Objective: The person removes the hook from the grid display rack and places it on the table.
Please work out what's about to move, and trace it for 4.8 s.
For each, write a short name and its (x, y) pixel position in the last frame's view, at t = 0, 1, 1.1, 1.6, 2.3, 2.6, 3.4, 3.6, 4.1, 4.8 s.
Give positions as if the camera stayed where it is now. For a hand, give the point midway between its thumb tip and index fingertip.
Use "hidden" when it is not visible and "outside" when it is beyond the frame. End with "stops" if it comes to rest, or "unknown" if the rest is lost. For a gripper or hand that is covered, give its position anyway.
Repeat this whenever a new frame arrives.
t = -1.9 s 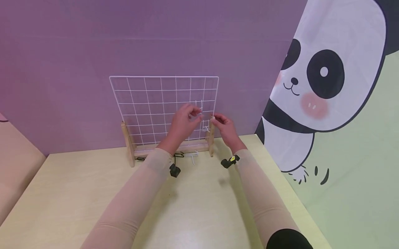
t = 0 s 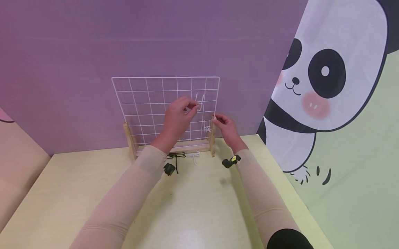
white wire hook: (199, 103) (195, 121) (195, 125) (189, 134) (184, 147) (188, 153) (190, 160) stops
left hand: (193, 107) (184, 120) (183, 122) (180, 131) (179, 147) (181, 152) (180, 160) (181, 160) (183, 165) (183, 167)

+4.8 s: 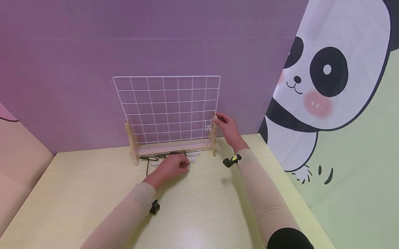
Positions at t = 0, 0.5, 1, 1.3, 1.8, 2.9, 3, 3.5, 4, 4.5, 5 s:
white wire hook: (208, 125) (208, 125) (208, 125) (208, 125) (208, 125) (208, 125) (208, 125) (208, 122) (205, 123) (202, 127) (204, 132)
left hand: (184, 167) (185, 166) (192, 155) (196, 147) (202, 137) (205, 131) (205, 130) (205, 126) (201, 126) (197, 129) (195, 133)

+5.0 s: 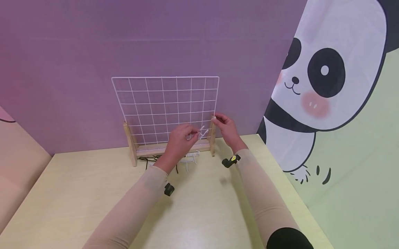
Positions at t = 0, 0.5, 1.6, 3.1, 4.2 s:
white wire hook: (203, 133) (204, 138) (208, 150) (209, 158) hidden
left hand: (194, 133) (196, 136) (201, 151) (202, 161) unknown

